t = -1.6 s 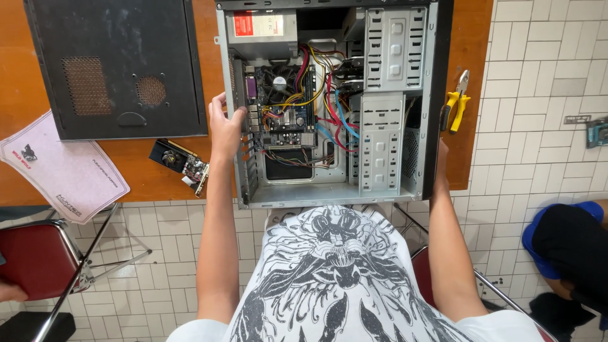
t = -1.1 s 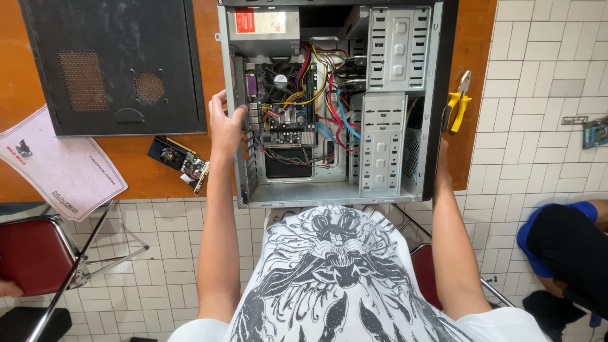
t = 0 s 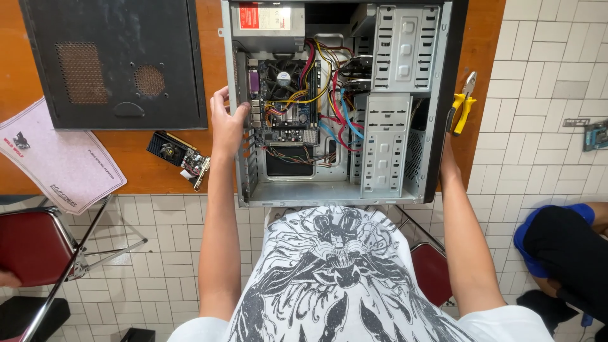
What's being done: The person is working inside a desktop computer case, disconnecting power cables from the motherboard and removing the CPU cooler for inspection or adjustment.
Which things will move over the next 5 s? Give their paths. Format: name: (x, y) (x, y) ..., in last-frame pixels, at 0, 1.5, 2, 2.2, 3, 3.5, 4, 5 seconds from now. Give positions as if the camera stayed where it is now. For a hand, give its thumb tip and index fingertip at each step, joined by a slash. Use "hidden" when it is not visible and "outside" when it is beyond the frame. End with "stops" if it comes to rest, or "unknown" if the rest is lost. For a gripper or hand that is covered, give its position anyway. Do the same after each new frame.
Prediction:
left hand: (247, 104)/(232, 87) (249, 102)/(233, 86) (248, 104)/(233, 86) (248, 105)/(232, 86) (239, 110)/(228, 83) (247, 117)/(237, 93) (241, 114)/(227, 89) (240, 115)/(233, 93)
right hand: (435, 123)/(421, 130) (458, 85)/(450, 87) (469, 101)/(463, 99) (450, 81)/(446, 82) (451, 74)/(463, 62) (463, 64)/(465, 58) (284, 120)/(278, 111) (272, 118)/(277, 120)

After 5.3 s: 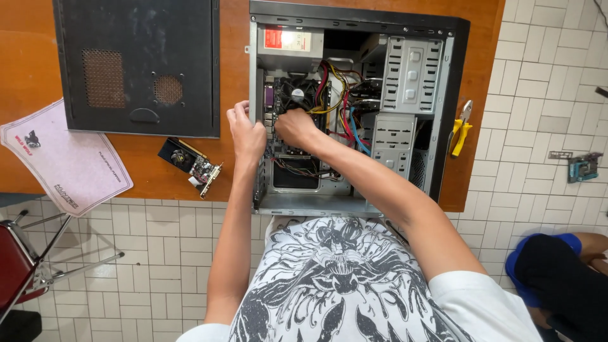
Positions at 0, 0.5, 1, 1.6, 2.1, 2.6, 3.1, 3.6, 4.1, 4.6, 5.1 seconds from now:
multicolored power cable with large white connector: (305, 115) (305, 114) (304, 112) (304, 120) (304, 119) (303, 120) (304, 122) (303, 121) (300, 112) (310, 112) (317, 112)
right hand: (282, 134)/(289, 134) (281, 134)/(287, 131) (277, 131)/(288, 131) (279, 129)/(288, 136) (283, 126)/(288, 134) (281, 132)/(285, 140) (278, 132)/(286, 140) (277, 129)/(284, 139) (275, 119)/(286, 125) (314, 112)/(312, 106) (320, 128)/(308, 95)

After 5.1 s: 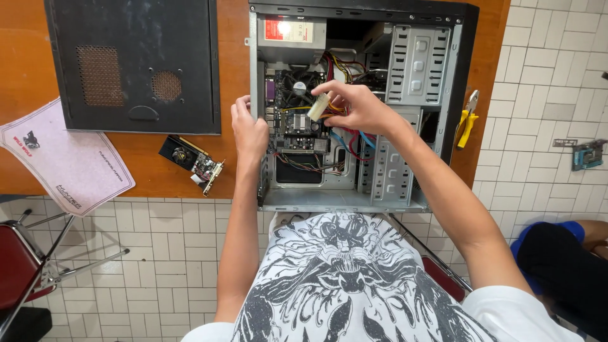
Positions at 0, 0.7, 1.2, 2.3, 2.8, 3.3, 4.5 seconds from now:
multicolored power cable with large white connector: (323, 108) (368, 43) (343, 104) (343, 104) (343, 104) (343, 104) (314, 48)
yellow CPU power cable with small connector: (297, 107) (297, 107) (296, 112) (319, 118) (322, 117) (318, 107) hidden
right hand: (325, 124)/(312, 90) (368, 50)/(364, 22) (293, 116)/(295, 114) (283, 114)/(282, 120) (282, 119)/(281, 123) (270, 115)/(272, 118) (334, 63)/(315, 52)

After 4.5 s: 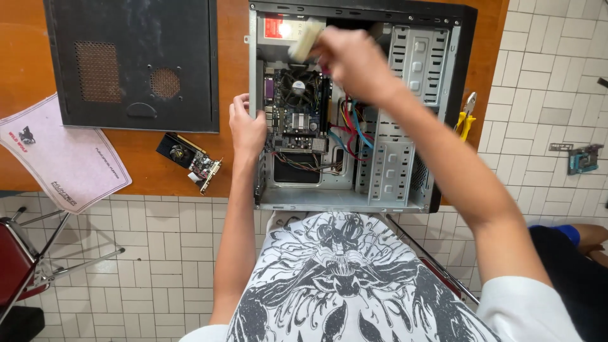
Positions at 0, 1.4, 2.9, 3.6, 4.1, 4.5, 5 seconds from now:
black CPU cooler fan: (298, 87) (298, 87) (298, 87) (298, 87) (297, 86) (301, 112) (308, 132)
multicolored power cable with large white connector: (312, 46) (378, 61) stops
left hand: (259, 109)/(252, 99) (258, 107)/(251, 97) (258, 111)/(249, 96) (258, 112)/(249, 97) (260, 112)/(250, 97) (262, 112)/(249, 94) (319, 88)/(315, 81)
right hand: (332, 61)/(312, 50) (387, 31)/outside (294, 137)/(300, 149) (295, 111)/(285, 68) (293, 109)/(289, 66) (304, 132)/(289, 91) (290, 146)/(294, 128)

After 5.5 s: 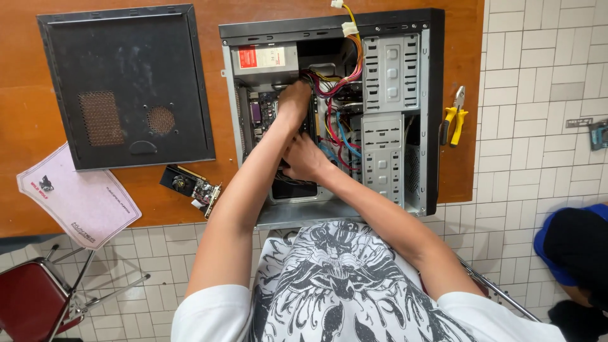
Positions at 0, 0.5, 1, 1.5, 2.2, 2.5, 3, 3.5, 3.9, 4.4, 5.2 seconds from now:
black CPU cooler fan: (296, 152) (298, 153) (300, 155) (296, 166) (306, 186) (310, 192) (308, 195) (306, 193) (306, 193) (299, 198) (308, 192)
left hand: (298, 100)/(301, 103) (300, 99)/(302, 103) (301, 97)/(303, 100) (297, 126)/(294, 117) (288, 170)/(293, 158) (290, 173)/(300, 165) (324, 232)/(303, 158) (286, 179)/(290, 155) (285, 177)/(291, 163) (278, 179)/(271, 188) (309, 210)/(304, 160)
right hand: (282, 171)/(286, 154) (282, 171)/(288, 157) (283, 170)/(290, 155) (296, 183)/(276, 159) (313, 206)/(296, 157) (322, 215)/(304, 165) (317, 214)/(298, 163) (319, 215)/(295, 168) (319, 216)/(296, 167) (317, 218)/(289, 177) (314, 208)/(291, 173)

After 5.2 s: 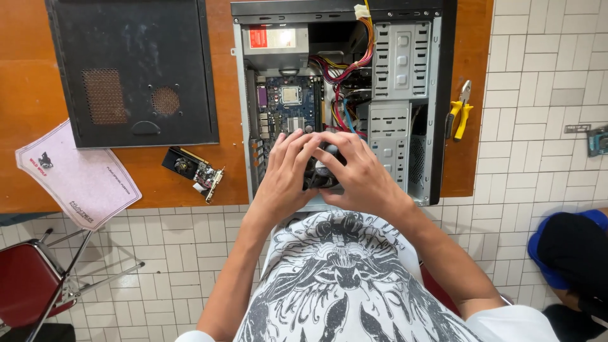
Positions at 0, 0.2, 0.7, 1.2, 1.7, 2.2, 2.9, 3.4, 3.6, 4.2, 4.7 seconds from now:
black CPU cooler fan: (321, 167) (325, 169) (329, 170) (327, 168) (315, 152) (315, 153) (324, 161) (333, 152) (337, 148) (335, 157) (332, 163)
left hand: (318, 190)/(319, 135) (325, 186)/(320, 136) (326, 186)/(321, 149) (331, 186)/(313, 158) (325, 175)/(293, 144) (325, 174)/(299, 128) (332, 178)/(316, 144) (317, 177)/(303, 147) (316, 168)/(307, 155) (316, 177)/(315, 162) (312, 180)/(311, 161)
right hand: (325, 186)/(306, 147) (328, 186)/(309, 150) (350, 142)/(341, 142) (349, 140)/(337, 137) (350, 175)/(349, 150) (341, 166)/(345, 161) (335, 187)/(316, 129) (333, 181)/(328, 122) (335, 176)/(332, 118) (334, 183)/(327, 133) (326, 190)/(326, 133)

